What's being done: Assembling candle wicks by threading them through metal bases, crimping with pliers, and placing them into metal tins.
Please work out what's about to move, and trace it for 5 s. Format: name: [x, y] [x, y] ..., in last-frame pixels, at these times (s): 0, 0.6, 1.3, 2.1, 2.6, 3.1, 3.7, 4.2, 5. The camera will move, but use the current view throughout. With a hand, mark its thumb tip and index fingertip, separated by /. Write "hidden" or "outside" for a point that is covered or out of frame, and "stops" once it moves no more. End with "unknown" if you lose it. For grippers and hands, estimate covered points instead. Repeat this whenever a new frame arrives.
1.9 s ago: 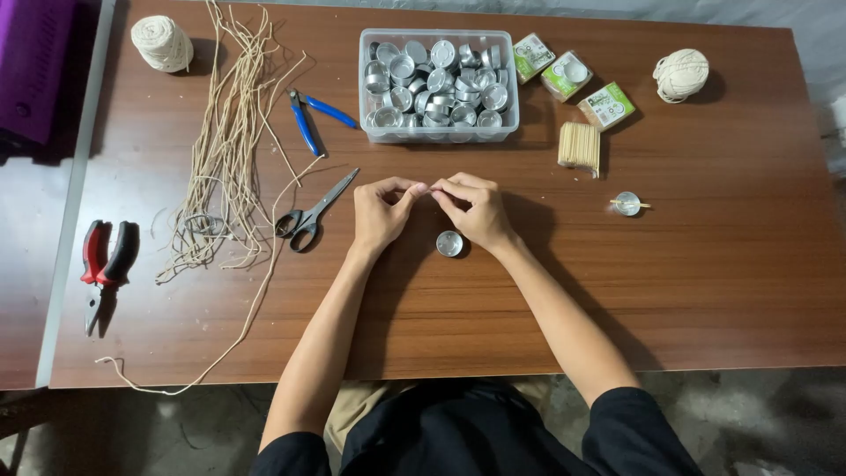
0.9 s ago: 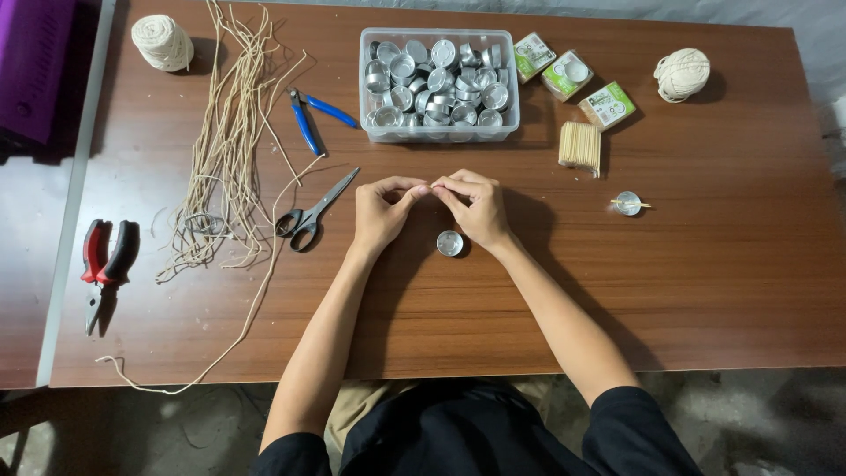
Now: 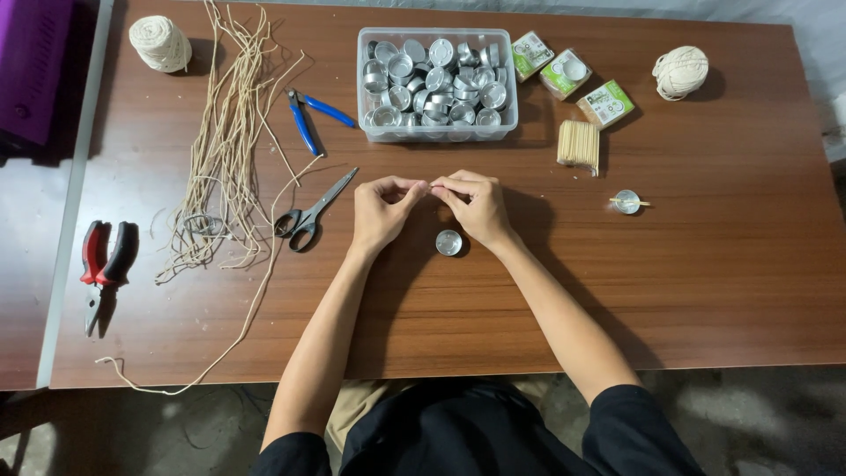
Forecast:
small coil of thin wire: [204, 225] [204, 225] [204, 225] [204, 225] [204, 225] [204, 225] [204, 225] [171, 209] [347, 254]
left hand: [429, 183]/[425, 179] [431, 183]/[426, 180] [430, 186]/[425, 184] [432, 188]/[426, 184] [427, 192]/[424, 185] [391, 206]/[389, 197] [207, 242]/[191, 224] [173, 211]/[177, 219] [360, 271]/[339, 243]

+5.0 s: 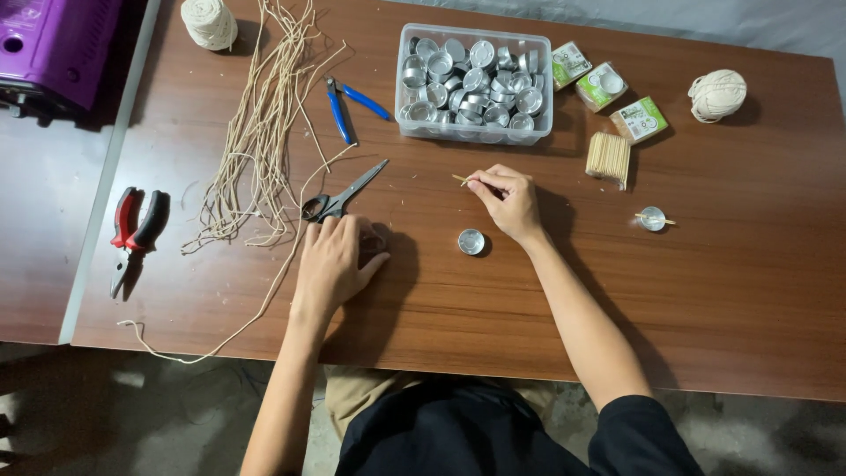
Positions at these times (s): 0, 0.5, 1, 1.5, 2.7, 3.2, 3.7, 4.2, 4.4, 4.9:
left hand: [383, 260]/[365, 230] [394, 183]/[384, 171] [389, 187]/[382, 185] [394, 193]/[387, 186] [399, 210]/[389, 189] [369, 187]/[362, 177] [314, 174]/[312, 165] [350, 226]/[340, 199] [336, 224]/[327, 206] [377, 248]/[367, 215]
right hand: [469, 183]/[466, 176] [472, 182]/[468, 176] [476, 183]/[473, 179] [474, 185]/[474, 182] [474, 188]/[473, 183] [474, 188]/[473, 182] [485, 174]/[484, 171] [459, 158]/[455, 155] [409, 137]/[406, 127] [325, 128]/[352, 90]

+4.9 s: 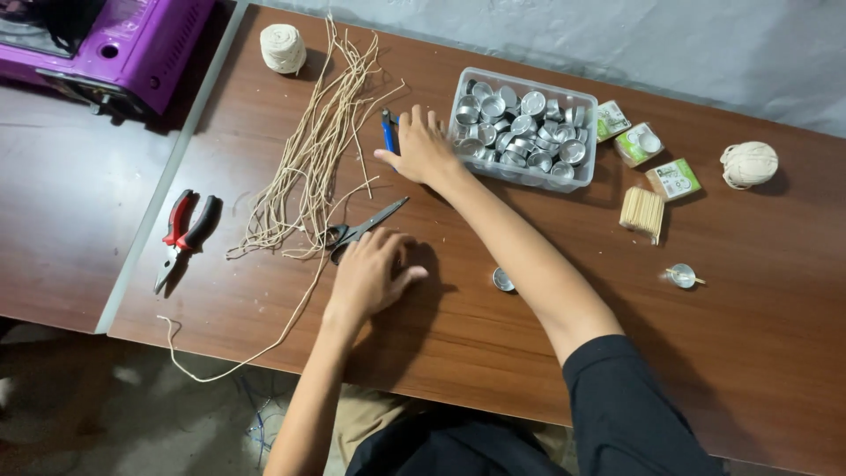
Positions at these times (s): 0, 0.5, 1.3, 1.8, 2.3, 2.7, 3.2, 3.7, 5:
blue-handled wire cutters: [391, 134] [391, 133] [517, 263] [500, 260] stops
small coil of thin wire: hidden hidden [411, 240] [414, 242] [426, 252] [426, 252] hidden hidden hidden
left hand: [417, 274]/[411, 241] [420, 264]/[395, 241] [428, 233]/[424, 228] [441, 232]/[443, 225] [460, 246]/[465, 237] [454, 247]/[461, 240] stops
right hand: [378, 155]/[406, 123] [388, 161]/[403, 134] [506, 286]/[514, 241] [495, 288]/[501, 246] [487, 288]/[490, 247] [488, 280]/[490, 243] stops

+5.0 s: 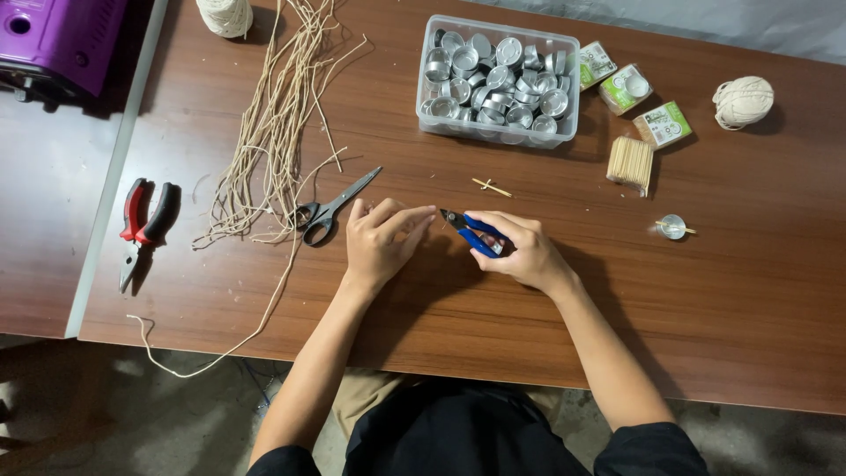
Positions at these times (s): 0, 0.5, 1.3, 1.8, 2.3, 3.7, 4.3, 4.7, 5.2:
blue-handled wire cutters: [472, 231] [471, 233] [470, 232] [466, 235] [463, 245] [456, 252] stops
small coil of thin wire: hidden hidden hidden [366, 236] [361, 234] [347, 238] [351, 238] stops
left hand: [425, 217]/[429, 212] [423, 217]/[429, 219] [419, 219]/[427, 204] [431, 269]/[414, 260] [421, 238]/[422, 231] [425, 234]/[417, 234] stops
right hand: [472, 250]/[467, 214] [470, 254]/[464, 218] [469, 251]/[463, 217] [466, 254]/[459, 222] [461, 263]/[454, 230] [463, 278]/[449, 247] [466, 255]/[458, 276] [464, 254]/[465, 275] [465, 253]/[459, 272]

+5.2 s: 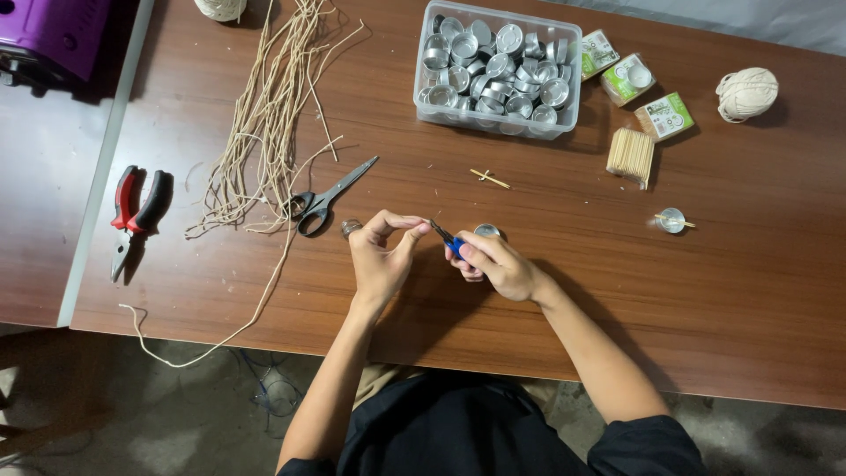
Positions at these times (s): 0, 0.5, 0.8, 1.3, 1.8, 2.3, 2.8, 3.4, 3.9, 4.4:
blue-handled wire cutters: [453, 243] [450, 242] [450, 247] [457, 249] [456, 248] [456, 243] [483, 224] [498, 204] stops
small coil of thin wire: [350, 227] [356, 221] [359, 218] [360, 218] [359, 219] [353, 220] [359, 223] [289, 202] [297, 205] [289, 207]
left hand: [427, 224]/[418, 227] [430, 224]/[420, 227] [425, 222]/[416, 227] [428, 221]/[419, 225] [427, 222]/[419, 224] [427, 218]/[422, 218] [433, 216]/[428, 216] [349, 210]/[338, 216] [316, 207]/[298, 174] [270, 197]/[264, 186]
right hand: [462, 244]/[456, 263] [458, 246]/[453, 266] [458, 244]/[447, 271] [464, 244]/[446, 264] [464, 244]/[448, 264] [456, 245]/[454, 261] [477, 230]/[477, 219] [492, 212]/[502, 199] stops

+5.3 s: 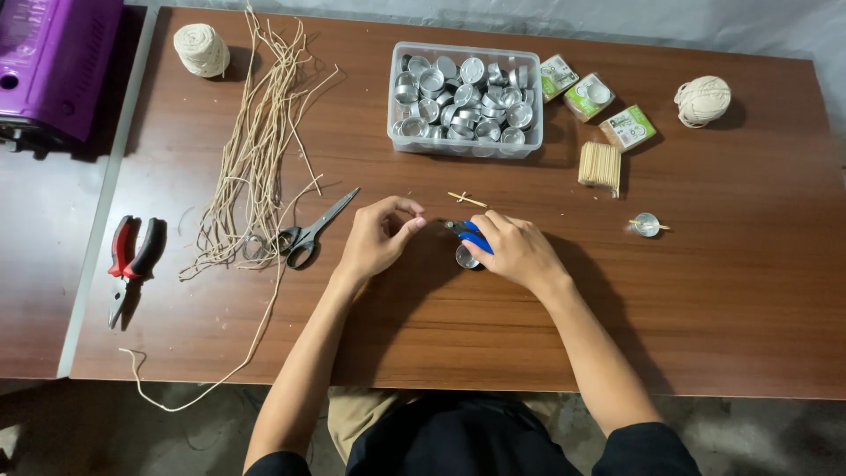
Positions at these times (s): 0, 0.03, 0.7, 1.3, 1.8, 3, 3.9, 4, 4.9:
blue-handled wire cutters: [472, 234] [472, 234] [499, 205] [476, 213] [449, 220] [249, 200] stops
left hand: [423, 221]/[420, 213] [423, 221]/[420, 214] [402, 216]/[396, 211] [425, 238]/[424, 227] [456, 222]/[456, 235] [231, 193]/[216, 185] [450, 211]/[451, 205] stops
right hand: [466, 246]/[475, 226] [466, 246]/[475, 227] [492, 216]/[499, 189] [467, 232]/[477, 191] [449, 270]/[466, 193] [474, 205]/[475, 202] [477, 209]/[482, 209] stops

